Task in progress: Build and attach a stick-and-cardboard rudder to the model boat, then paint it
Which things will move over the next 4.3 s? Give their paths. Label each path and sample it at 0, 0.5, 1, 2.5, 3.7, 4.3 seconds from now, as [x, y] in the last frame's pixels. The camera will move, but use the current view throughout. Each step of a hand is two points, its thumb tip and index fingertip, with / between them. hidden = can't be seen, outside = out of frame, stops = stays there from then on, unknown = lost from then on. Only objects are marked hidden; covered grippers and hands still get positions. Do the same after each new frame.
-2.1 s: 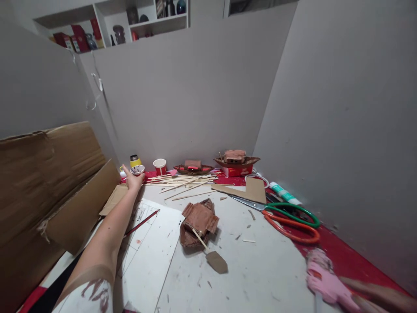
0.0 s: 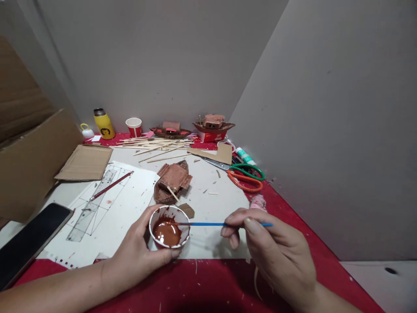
red paper cup of brown paint: [169, 230] [165, 224] [166, 225] [163, 217] [165, 224] [165, 224]
thin blue paintbrush: [218, 224] [219, 211] [216, 207] [202, 203] [209, 208] [209, 208]
left hand: [176, 247]/[171, 210] [172, 242]/[162, 206] [172, 241]/[165, 207] [171, 234]/[163, 203] [171, 241]/[163, 207] [171, 241]/[163, 207]
right hand: [244, 220]/[228, 222] [247, 200]/[233, 205] [237, 195]/[230, 200] [225, 194]/[217, 197] [226, 215]/[215, 211] [224, 218]/[214, 209]

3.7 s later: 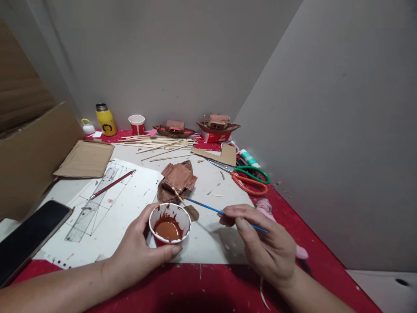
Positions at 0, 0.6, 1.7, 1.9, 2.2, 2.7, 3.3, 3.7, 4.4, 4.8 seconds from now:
red paper cup of brown paint: [169, 226] [169, 227] [174, 236] [176, 239] stops
thin blue paintbrush: [218, 211] [219, 212] [225, 217] [226, 216] [229, 216] [227, 210] [228, 213] [226, 212] [227, 212] [220, 211]
left hand: [176, 245]/[167, 208] [176, 245]/[167, 209] [184, 258]/[177, 217] [184, 261]/[180, 220] stops
right hand: [237, 220]/[226, 215] [234, 223]/[225, 214] [239, 221]/[229, 220] [239, 222]/[229, 219] [246, 221]/[234, 217] [241, 218]/[232, 210] [241, 220]/[232, 213] [239, 218]/[230, 213] [240, 219]/[230, 213] [233, 223]/[225, 212]

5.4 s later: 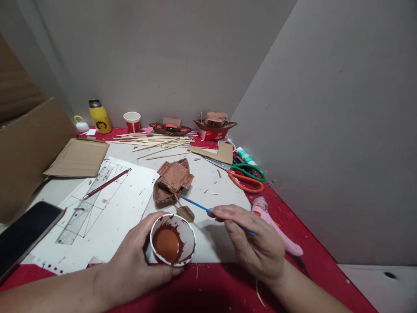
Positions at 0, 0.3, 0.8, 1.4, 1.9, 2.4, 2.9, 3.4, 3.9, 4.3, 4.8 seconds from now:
thin blue paintbrush: [212, 213] [213, 213] [219, 209] [222, 216] [205, 222] [214, 221] [216, 217] [220, 219] stops
right hand: [225, 224]/[217, 215] [228, 226]/[218, 215] [233, 215]/[223, 209] [237, 223]/[227, 218] [215, 232]/[202, 227] [228, 228]/[216, 225] [229, 222]/[221, 222] [232, 224]/[224, 225] [231, 226]/[222, 226] [230, 224]/[222, 225] [235, 226]/[225, 229]

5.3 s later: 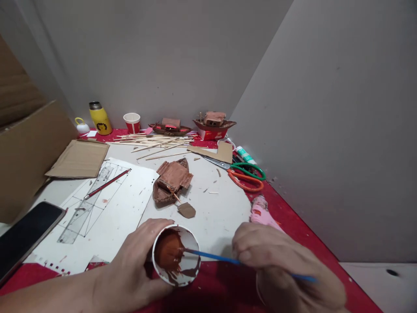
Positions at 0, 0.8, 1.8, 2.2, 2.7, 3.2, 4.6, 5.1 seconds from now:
red paper cup of brown paint: [175, 256] [177, 261] [171, 238] stops
thin blue paintbrush: [238, 263] [213, 267] [216, 187] [213, 189] [208, 191] [208, 192] [222, 196] [225, 195]
left hand: [175, 271]/[179, 229] [177, 276]/[181, 237] [180, 260]/[175, 219] [180, 259]/[174, 216] [178, 259]/[173, 216] [179, 261]/[174, 217] stops
right hand: [265, 270]/[239, 263] [229, 280]/[216, 282] [238, 179]/[227, 186] [232, 180]/[222, 187] [223, 183]/[213, 189] [224, 184]/[214, 190] [242, 195]/[233, 193] [249, 195]/[237, 192]

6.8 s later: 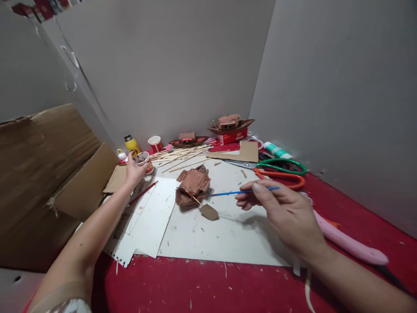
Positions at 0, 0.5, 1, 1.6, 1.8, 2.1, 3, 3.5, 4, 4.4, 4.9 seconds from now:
left hand: [149, 163]/[138, 151] [148, 167]/[136, 155] [179, 186]/[178, 186] [183, 192]/[182, 187] [183, 192]/[182, 186] [182, 193]/[180, 184] [176, 192]/[177, 186] [174, 192]/[177, 192] [171, 190]/[170, 205] [173, 195]/[172, 207] [187, 208]/[189, 211]
right hand: [252, 183]/[242, 189] [245, 182]/[245, 188] [244, 181]/[246, 191] [241, 178]/[243, 187] [241, 177]/[242, 186] [241, 177]/[242, 186] [247, 179]/[247, 193] [237, 183]/[237, 193] [239, 185]/[237, 193] [240, 186]/[238, 193] [250, 179]/[247, 190]

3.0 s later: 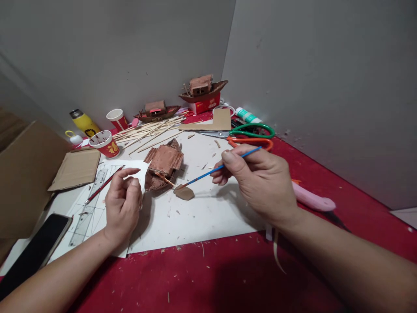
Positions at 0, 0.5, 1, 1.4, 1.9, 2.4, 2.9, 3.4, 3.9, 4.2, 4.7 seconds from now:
thin blue paintbrush: [219, 169] [206, 172] [205, 172] [208, 173] [219, 168] [220, 163] [226, 161] [218, 160] [208, 167] [206, 170] [209, 170]
left hand: [138, 180]/[138, 172] [135, 181]/[140, 179] [131, 179]/[133, 197] [136, 184]/[135, 199] [153, 198]/[156, 201] [175, 195]/[177, 191] [178, 192]/[180, 187] [177, 192]/[178, 191] [175, 194]/[178, 191] stops
right hand: [221, 151]/[221, 169] [209, 158]/[209, 170] [211, 160]/[209, 170] [212, 161]/[210, 169] [224, 151]/[220, 165] [221, 148]/[218, 164] [225, 143]/[225, 159] [224, 141]/[221, 158] [213, 149]/[215, 164] [208, 154]/[212, 169] [211, 154]/[215, 166]

